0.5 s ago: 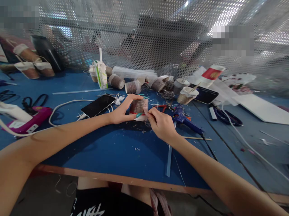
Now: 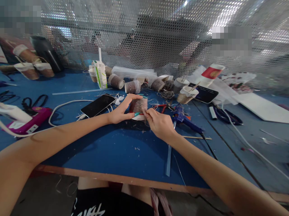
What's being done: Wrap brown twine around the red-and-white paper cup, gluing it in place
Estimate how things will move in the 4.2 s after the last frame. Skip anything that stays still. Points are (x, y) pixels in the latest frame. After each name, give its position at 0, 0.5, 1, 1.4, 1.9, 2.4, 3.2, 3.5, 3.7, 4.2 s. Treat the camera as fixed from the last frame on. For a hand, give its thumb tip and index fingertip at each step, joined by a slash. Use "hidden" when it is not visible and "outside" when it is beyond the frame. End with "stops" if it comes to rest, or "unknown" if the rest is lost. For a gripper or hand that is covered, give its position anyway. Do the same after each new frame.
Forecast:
twine-wrapped red-and-white paper cup: (139, 109) (139, 108) (139, 109) (139, 109) (139, 108) (140, 108) (145, 106) (143, 107) (142, 105) (142, 105)
left hand: (136, 116)/(142, 98) (136, 115)/(142, 98) (136, 117)/(142, 98) (133, 113)/(142, 98) (133, 112)/(142, 98) (138, 120)/(142, 97) (137, 113)/(140, 96) (137, 118)/(141, 93) (136, 116)/(138, 91) (138, 118)/(140, 91)
right hand: (145, 113)/(144, 116) (143, 114)/(148, 115) (143, 114)/(148, 114) (143, 113)/(148, 115) (147, 112)/(149, 115) (159, 106)/(159, 101) (151, 115)/(147, 96) (152, 114)/(144, 98) (153, 111)/(145, 100) (154, 109)/(144, 98)

